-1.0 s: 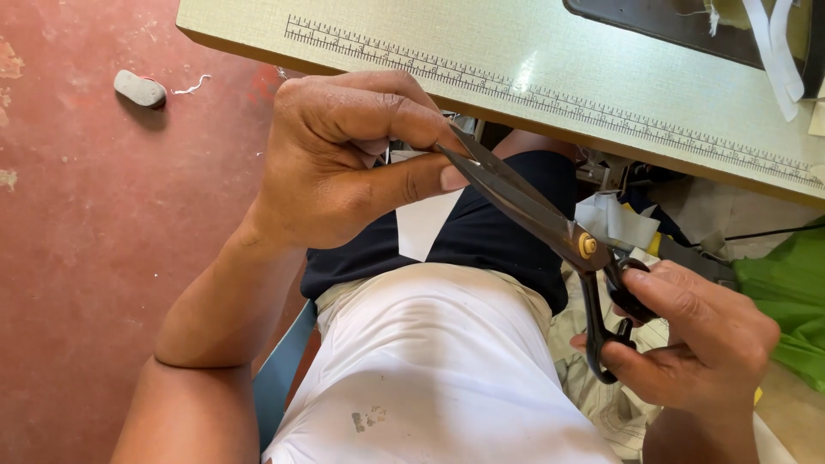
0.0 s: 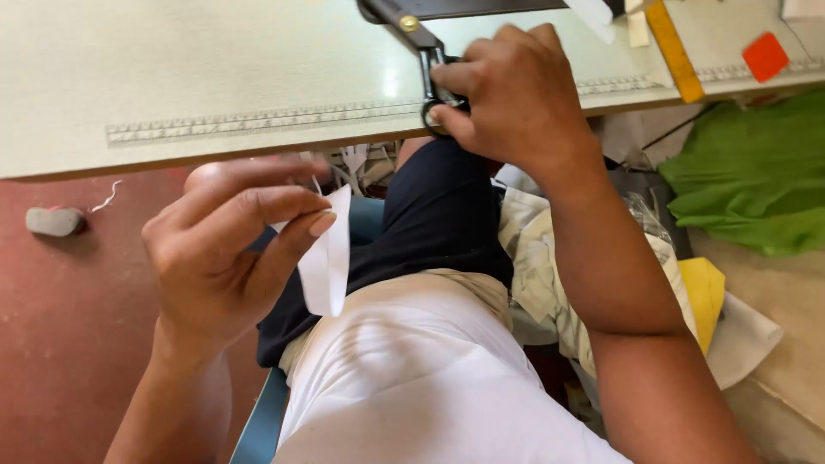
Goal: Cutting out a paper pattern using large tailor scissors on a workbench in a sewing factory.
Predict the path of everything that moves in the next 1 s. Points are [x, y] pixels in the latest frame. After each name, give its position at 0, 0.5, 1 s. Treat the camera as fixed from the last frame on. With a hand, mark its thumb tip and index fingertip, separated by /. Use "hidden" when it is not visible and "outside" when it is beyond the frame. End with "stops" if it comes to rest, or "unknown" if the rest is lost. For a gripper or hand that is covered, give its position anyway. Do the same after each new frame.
white paper pattern piece: [326, 255] [389, 230] [421, 195]
left hand: [326, 212]/[314, 209] [376, 200]/[395, 189] [399, 175]/[390, 138]

